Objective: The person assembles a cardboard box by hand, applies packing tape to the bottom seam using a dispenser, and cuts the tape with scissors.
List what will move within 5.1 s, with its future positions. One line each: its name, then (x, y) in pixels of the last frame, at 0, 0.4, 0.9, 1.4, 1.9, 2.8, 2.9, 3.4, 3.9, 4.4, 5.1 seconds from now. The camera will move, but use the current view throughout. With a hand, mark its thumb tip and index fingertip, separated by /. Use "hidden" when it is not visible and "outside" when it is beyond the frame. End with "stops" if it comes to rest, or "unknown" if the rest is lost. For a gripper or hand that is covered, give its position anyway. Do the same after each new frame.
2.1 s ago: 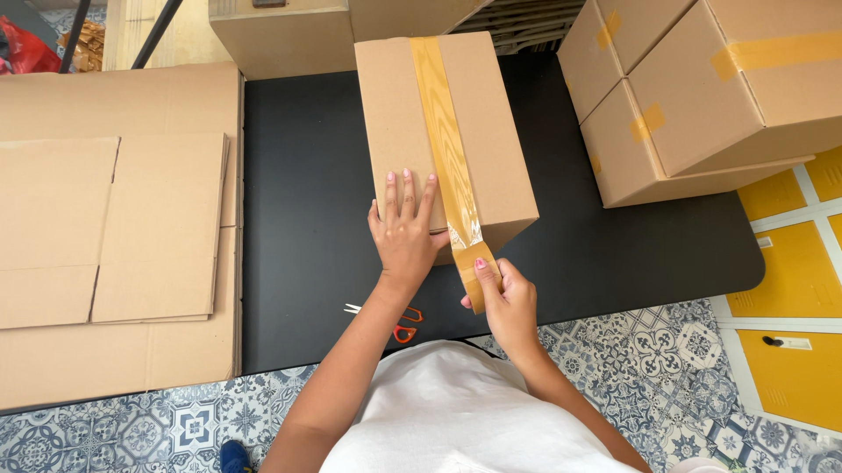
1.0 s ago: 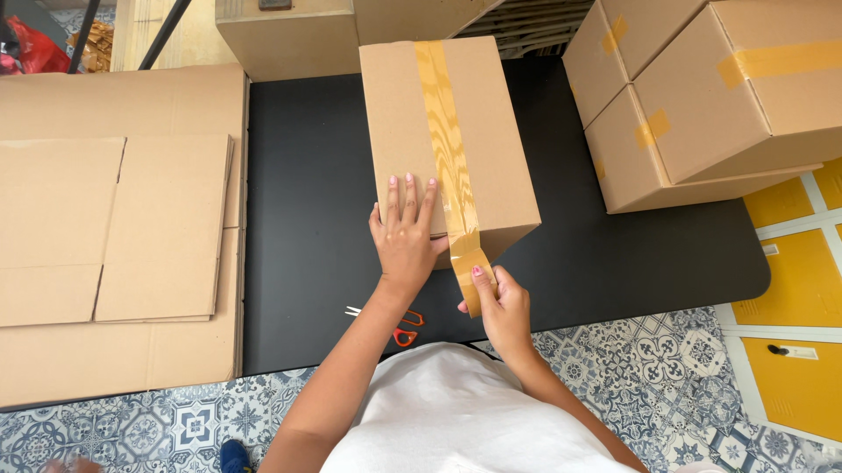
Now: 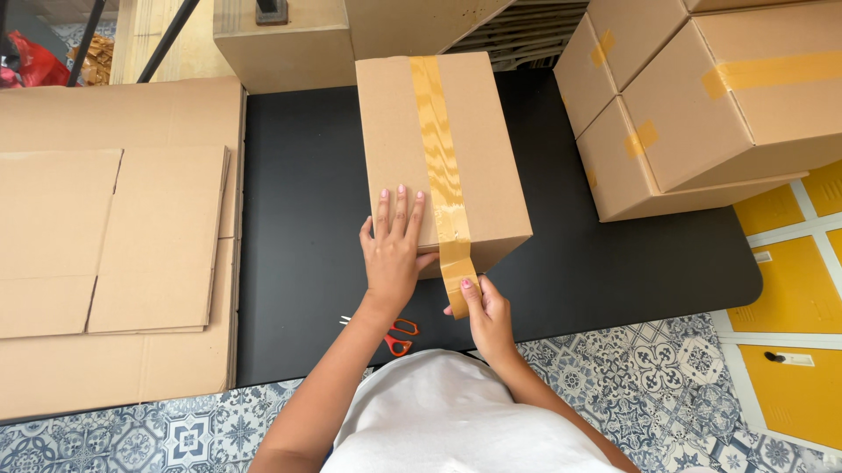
roll of brown packing tape: (462, 290) (459, 288) (462, 288) (462, 287) (465, 287) (463, 298) (461, 301) (451, 301) (428, 282) stops
red-handled scissors: (388, 332) (388, 332) (388, 332) (388, 332) (388, 332) (388, 332) (388, 332) (371, 343) (370, 333) (416, 316) (509, 253)
left hand: (434, 258)/(422, 195) (423, 262)/(442, 211) (467, 182)/(453, 145) (447, 95)/(434, 66) (452, 92)/(435, 59) (467, 283)/(479, 248) (462, 301)/(472, 271) (457, 293)/(454, 276) (435, 271)/(433, 255) (434, 270)/(438, 259) (431, 271)/(441, 271)
right hand: (466, 278)/(456, 295) (465, 279)/(446, 287) (465, 281)/(447, 285) (465, 285)/(447, 288) (467, 286)/(448, 290) (465, 293)/(455, 284) (469, 297)/(468, 286) (388, 344)/(387, 342) (387, 334)/(389, 341) (429, 327)/(434, 312) (534, 273)/(525, 254)

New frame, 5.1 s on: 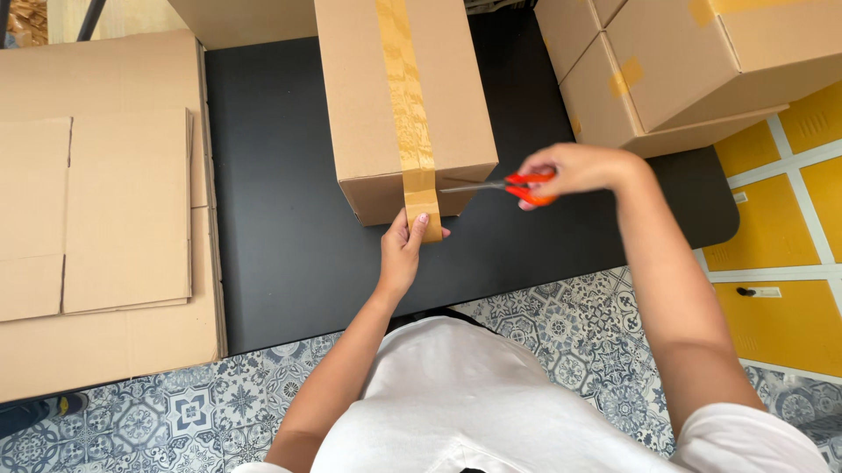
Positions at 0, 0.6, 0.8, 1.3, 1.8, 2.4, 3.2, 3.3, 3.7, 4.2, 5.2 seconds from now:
roll of brown packing tape: (424, 221) (420, 222) (419, 220) (409, 233) (310, 271) (271, 266) (277, 271) stops
red-handled scissors: (503, 185) (464, 185) (465, 184) (454, 207) (402, 272) (342, 275) (357, 274) stops
left hand: (423, 214)/(432, 214) (423, 213)/(432, 213) (422, 211)/(432, 212) (416, 229)/(423, 229) (338, 270)/(330, 278) (297, 259)/(282, 254) (412, 178)/(411, 183) (411, 184)/(409, 186) (411, 178)/(405, 190) (405, 176)/(390, 166) (325, 92)/(340, 115)
right hand: (527, 209)/(518, 192) (489, 203)/(487, 181) (492, 195)/(486, 177) (482, 222)/(474, 214) (417, 284)/(423, 275) (369, 275)/(366, 271) (431, 179)/(433, 181) (430, 178)/(432, 181) (431, 174)/(432, 180) (440, 179)/(440, 201) (493, 59)/(468, 88)

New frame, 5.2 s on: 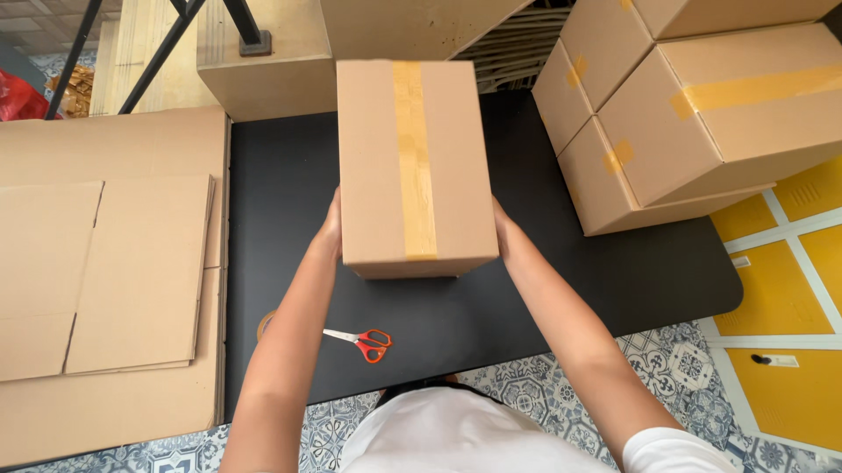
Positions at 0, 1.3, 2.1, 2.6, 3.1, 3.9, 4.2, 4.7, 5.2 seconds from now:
cardboard box: (416, 168) (433, 244) (432, 249) (426, 244) (429, 250) (444, 253) (437, 253) (438, 241) (437, 240)
left hand: (341, 167)/(353, 184) (379, 245)/(368, 210) (361, 305)/(359, 271) (397, 322)/(350, 297) (384, 325)/(325, 339) (423, 349)/(418, 307) (431, 343)/(421, 303) (436, 331)/(427, 292) (371, 312)/(362, 285)
right hand: (493, 140)/(471, 162) (500, 225)/(493, 198) (538, 242)/(552, 226) (467, 169)/(478, 130) (427, 186)/(425, 179) (507, 207)/(501, 190) (498, 242)/(496, 225) (434, 284)/(441, 250) (431, 284)/(439, 249)

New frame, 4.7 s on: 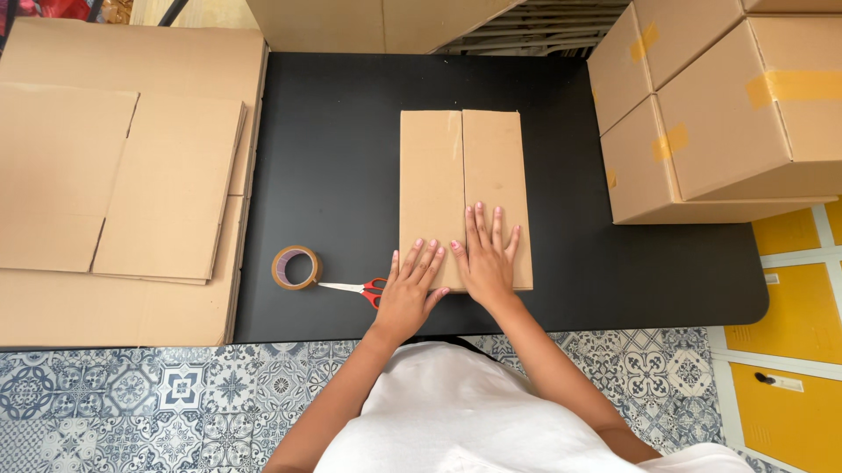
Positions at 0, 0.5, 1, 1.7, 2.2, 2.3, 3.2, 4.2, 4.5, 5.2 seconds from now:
roll of brown packing tape: (296, 268) (296, 268) (295, 255) (471, 172) (463, 171) (463, 169) (459, 183) (464, 199) stops
left hand: (448, 290)/(445, 250) (387, 261)/(381, 233) (316, 268)/(307, 268) (482, 200)/(465, 163) (467, 201)/(465, 187) (471, 191)/(467, 171) (445, 158)/(465, 162) (447, 180)/(465, 181) (438, 178)/(473, 184) (469, 222)/(452, 194)
right hand: (454, 244)/(466, 210) (450, 243)/(464, 209) (451, 241)/(457, 211) (457, 242)/(459, 229) (463, 239)/(478, 226) (462, 238)/(490, 214) (462, 239)/(468, 209) (458, 241)/(469, 224) stops

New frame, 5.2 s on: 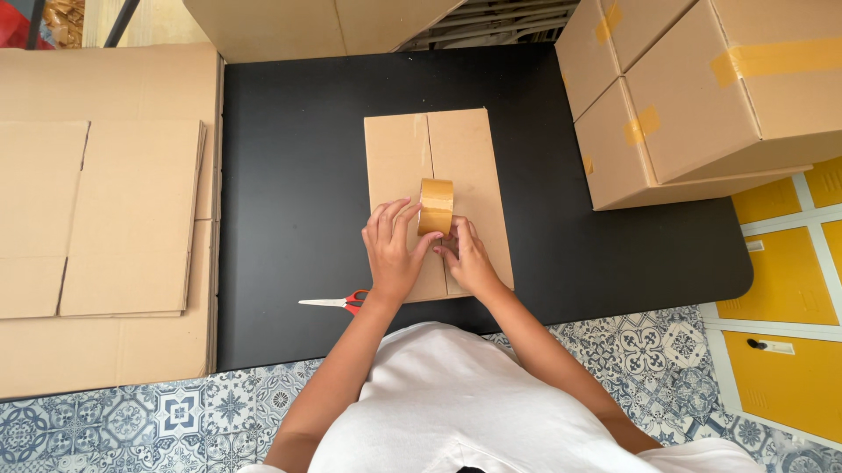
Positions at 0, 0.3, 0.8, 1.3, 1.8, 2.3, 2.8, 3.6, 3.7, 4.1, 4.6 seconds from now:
left hand: (441, 233)/(420, 207) (441, 230)/(420, 210) (440, 229)/(419, 211) (438, 230)/(423, 217) (441, 231)/(423, 209) (441, 230)/(422, 211) (440, 227)/(418, 224) (439, 225)/(423, 206) stops

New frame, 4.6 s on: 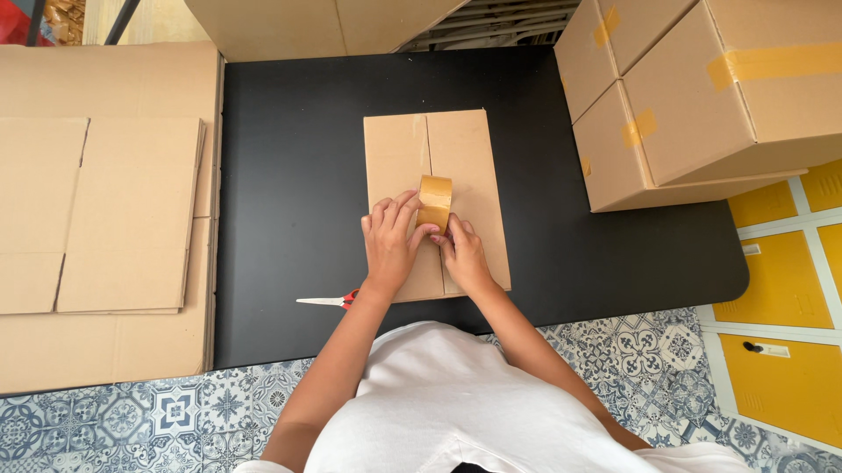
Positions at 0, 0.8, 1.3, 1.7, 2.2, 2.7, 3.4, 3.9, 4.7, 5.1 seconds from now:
roll of brown packing tape: (434, 204) (434, 204) (433, 205) (434, 204) (433, 205) (433, 205) (434, 204) (432, 202) (441, 208) (442, 183)
left hand: (437, 227)/(421, 207) (439, 229)/(420, 210) (436, 229)/(424, 225) (418, 208)/(424, 204) (421, 208)/(418, 208) (417, 204)/(415, 204) (433, 216)/(427, 191) (429, 203)/(425, 206) (431, 150)/(429, 158) (424, 75)/(421, 76)
right hand: (433, 237)/(443, 231) (433, 237)/(442, 226) (432, 237)/(439, 226) (433, 236)/(440, 222) (432, 236)/(442, 229) (432, 235)/(441, 228) (431, 233)/(439, 223) (431, 232)/(440, 227) (442, 215)/(442, 221) (423, 198)/(450, 192)

